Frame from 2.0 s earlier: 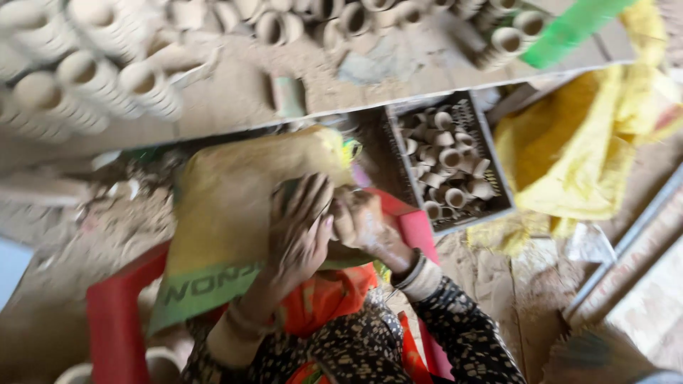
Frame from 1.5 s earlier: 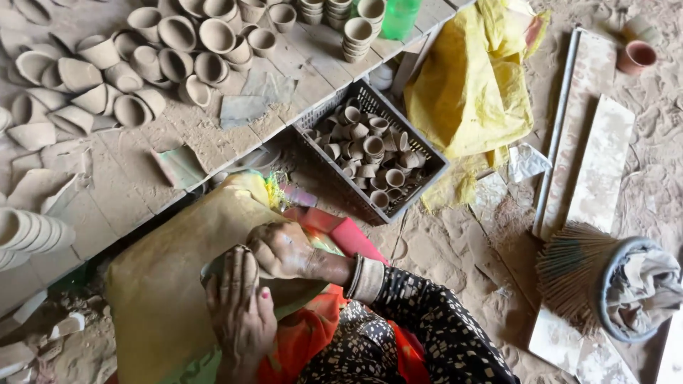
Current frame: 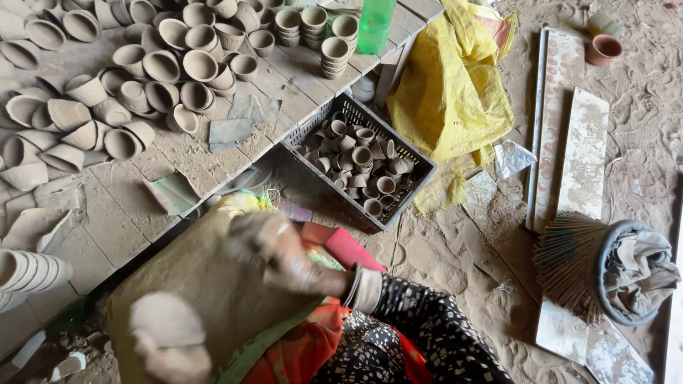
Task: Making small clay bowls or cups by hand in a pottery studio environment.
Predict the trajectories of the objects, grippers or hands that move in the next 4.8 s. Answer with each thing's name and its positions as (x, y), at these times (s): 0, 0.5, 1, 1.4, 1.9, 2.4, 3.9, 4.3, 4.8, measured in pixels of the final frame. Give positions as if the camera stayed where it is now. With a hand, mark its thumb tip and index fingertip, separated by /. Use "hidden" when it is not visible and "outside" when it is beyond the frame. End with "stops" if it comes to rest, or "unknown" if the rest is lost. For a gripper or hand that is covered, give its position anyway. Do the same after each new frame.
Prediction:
small ribbed clay cup: (248, 237) (226, 310) (248, 242) (253, 257) (289, 239) (281, 243) (260, 279) (258, 282) (267, 280)
rounded sandpaper piece: hidden hidden hidden (197, 324) (214, 312) (215, 304) (270, 311) (261, 310) (257, 300)
right hand: (242, 260)/(240, 243) (227, 312)/(217, 296) (239, 266)/(235, 248) (257, 255)/(251, 251) (281, 207)/(263, 237) (277, 216)/(255, 240) (254, 270)/(248, 272) (250, 268)/(244, 274) (262, 275)/(255, 273)

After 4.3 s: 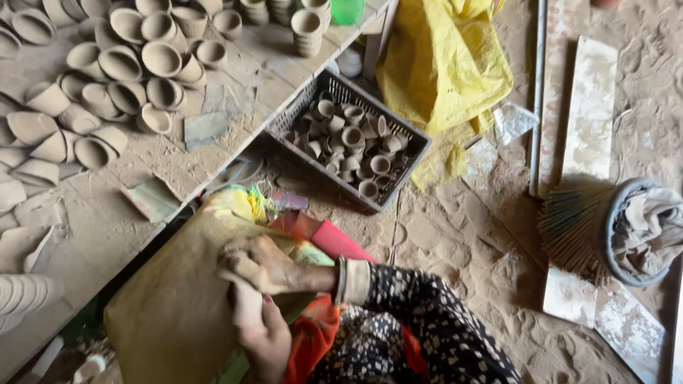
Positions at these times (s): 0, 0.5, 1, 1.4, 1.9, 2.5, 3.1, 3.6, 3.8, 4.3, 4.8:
small ribbed clay cup: (239, 275) (247, 273) (237, 270) (252, 283) (243, 267) (280, 265) (278, 223) (275, 225) (275, 224) (221, 275) (231, 248)
rounded sandpaper piece: (245, 302) (242, 292) (236, 307) (216, 299) (240, 299) (244, 283) (215, 289) (217, 293) (222, 288) (190, 300) (203, 291)
left hand: (241, 286)/(240, 271) (263, 295)/(258, 277) (247, 285)/(243, 261) (249, 303)/(252, 282) (258, 298)/(254, 280) (267, 290)/(265, 269) (201, 299)/(206, 279) (201, 308)/(203, 290) (217, 304)/(215, 290) (180, 303)/(173, 276) (200, 297)/(207, 260)
right hand: (230, 263)/(224, 268) (240, 268)/(235, 266) (231, 256)/(233, 256) (245, 262)/(240, 267) (244, 256)/(233, 256) (276, 261)/(265, 262) (272, 193)/(255, 216) (260, 198)/(242, 233) (260, 196)/(242, 233) (228, 251)/(217, 223) (245, 275)/(219, 239)

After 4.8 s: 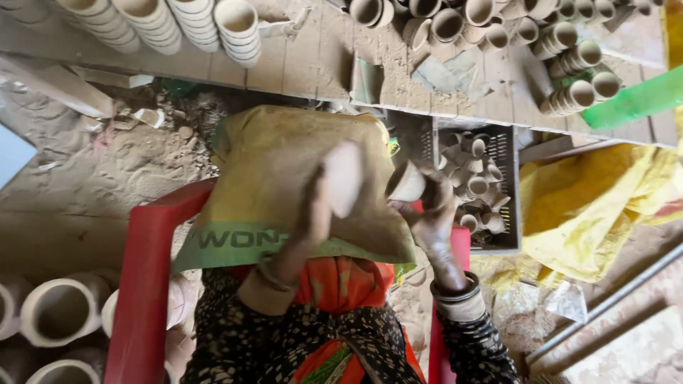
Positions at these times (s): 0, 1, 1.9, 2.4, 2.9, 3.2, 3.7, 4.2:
small ribbed clay cup: (406, 182) (399, 198) (398, 203) (392, 204) (395, 199) (406, 180) (392, 180) (387, 189)
rounded sandpaper piece: (341, 178) (362, 194) (365, 191) (359, 193) (361, 189) (355, 190) (348, 189) (357, 188)
left hand: (344, 182)/(363, 163) (344, 190)/(373, 168) (375, 216)/(380, 207) (367, 206)/(377, 202) (354, 194)/(368, 181) (340, 191)/(350, 204) (335, 184)/(353, 181) (353, 194)/(365, 174)
right hand: (384, 207)/(411, 170) (382, 221)/(422, 178) (384, 217)/(426, 184) (380, 219)/(421, 186) (379, 218)/(415, 183) (428, 196)/(401, 181) (417, 195)/(383, 187) (404, 208)/(392, 196)

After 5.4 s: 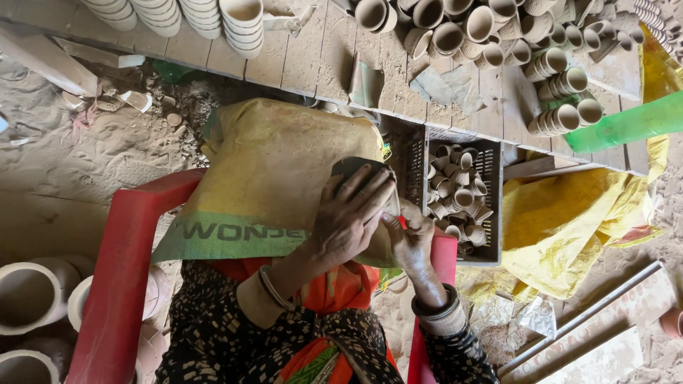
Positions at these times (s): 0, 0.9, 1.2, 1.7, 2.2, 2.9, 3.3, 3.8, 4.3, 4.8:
small ribbed clay cup: (391, 194) (395, 188) (396, 189) (378, 200) (390, 194) (398, 193) (403, 190) (394, 192) (387, 193) (393, 190)
rounded sandpaper piece: (359, 176) (363, 182) (364, 181) (360, 183) (349, 160) (357, 176) stops
left hand: (383, 213)/(391, 184) (385, 214)/(396, 193) (395, 219)/(401, 192) (371, 187)/(376, 177) (340, 170)/(356, 147) (359, 201)/(364, 171) (390, 222)/(390, 184) (379, 204)/(378, 176) (356, 186)/(371, 171) (355, 202)/(369, 170)
right hand: (385, 215)/(388, 197) (393, 208)/(392, 197) (391, 212)/(391, 193) (380, 220)/(379, 204) (392, 220)/(394, 205) (409, 213)/(405, 187) (400, 211)/(402, 196) (387, 215)/(392, 204) (383, 220)/(389, 199) (391, 214)/(395, 194)

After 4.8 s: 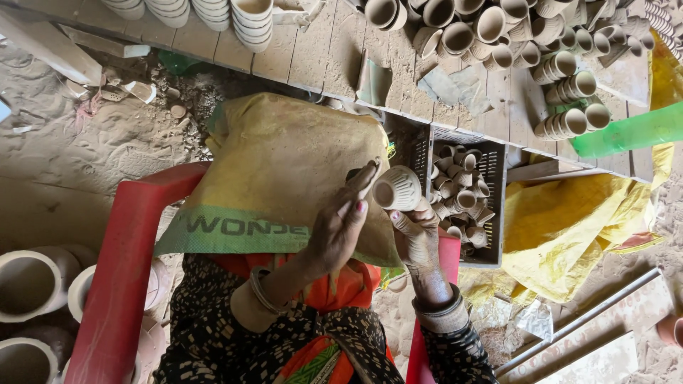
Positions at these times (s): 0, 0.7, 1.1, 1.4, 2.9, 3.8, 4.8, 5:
small ribbed clay cup: (397, 189) (396, 188) (404, 189) (398, 189) (358, 215) (382, 186) (533, 133) (558, 113)
rounded sandpaper piece: (363, 179) (364, 185) (364, 185) (361, 181) (358, 171) (345, 133) hidden hidden
left hand: (359, 201)/(373, 169) (394, 232)/(397, 195) (398, 227)/(401, 191) (392, 216)/(392, 181) (359, 178)/(369, 152) (323, 107)/(351, 98) unknown
right hand: (394, 213)/(399, 194) (393, 209)/(397, 194) (392, 210)/(399, 192) (390, 213)/(393, 191) (346, 241)/(343, 228) (377, 221)/(382, 209) (525, 141)/(527, 139) (552, 120)/(550, 119)

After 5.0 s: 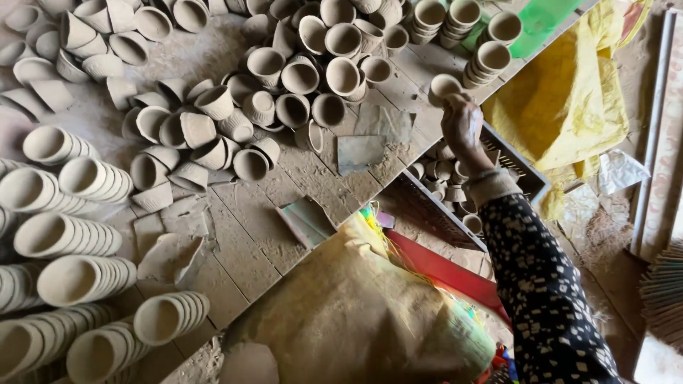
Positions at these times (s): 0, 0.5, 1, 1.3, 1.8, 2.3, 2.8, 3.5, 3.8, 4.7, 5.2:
small ribbed clay cup: (445, 90) (459, 66) (423, 64) stops
small ribbed clay cup: (213, 101) (213, 101) (213, 101) (213, 101) (213, 101) (213, 101) (213, 101) (213, 101) (217, 107) (301, 159) (300, 206)
right hand: (448, 100)/(446, 101) (456, 77)/(455, 80) (427, 129)/(424, 101) (403, 143)/(404, 114) (333, 195)/(324, 168) (245, 255)/(228, 226) (237, 210)/(223, 182) (186, 169)/(165, 133) (222, 126)/(201, 121) (296, 185)/(288, 171) (312, 239)/(307, 220)

